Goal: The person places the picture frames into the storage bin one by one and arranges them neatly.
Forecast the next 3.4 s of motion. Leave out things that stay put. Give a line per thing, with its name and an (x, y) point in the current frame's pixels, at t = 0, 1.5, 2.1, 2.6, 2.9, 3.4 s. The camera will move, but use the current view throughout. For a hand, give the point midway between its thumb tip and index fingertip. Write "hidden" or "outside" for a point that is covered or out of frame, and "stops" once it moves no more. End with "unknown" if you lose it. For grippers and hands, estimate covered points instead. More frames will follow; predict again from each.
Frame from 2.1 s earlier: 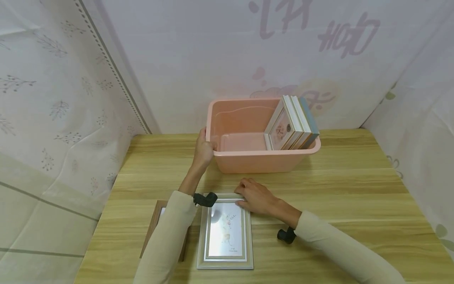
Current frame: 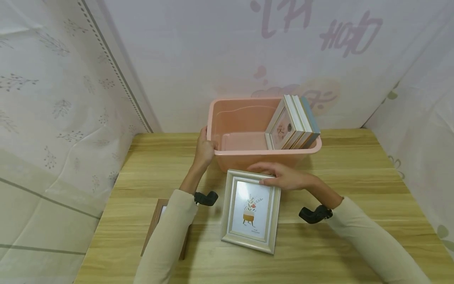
cream picture frame with plant print: (250, 211) (270, 167) (275, 144) (277, 125) (278, 113) (279, 104)
right hand: (250, 177) (280, 131) (289, 106) (293, 91) (299, 81) (300, 75)

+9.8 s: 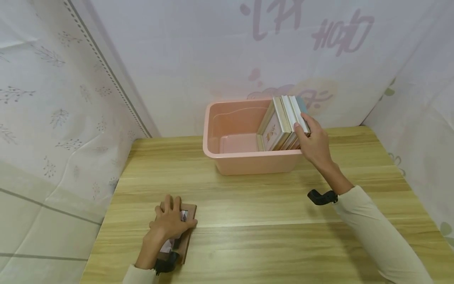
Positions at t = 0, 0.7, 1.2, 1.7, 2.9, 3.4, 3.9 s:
brown wooden picture frame: (171, 232) (174, 197) (189, 147) (217, 120) (245, 119) (250, 123) (252, 121)
left hand: (182, 210) (180, 179) (194, 132) (220, 108) (249, 111) (254, 117) (255, 117)

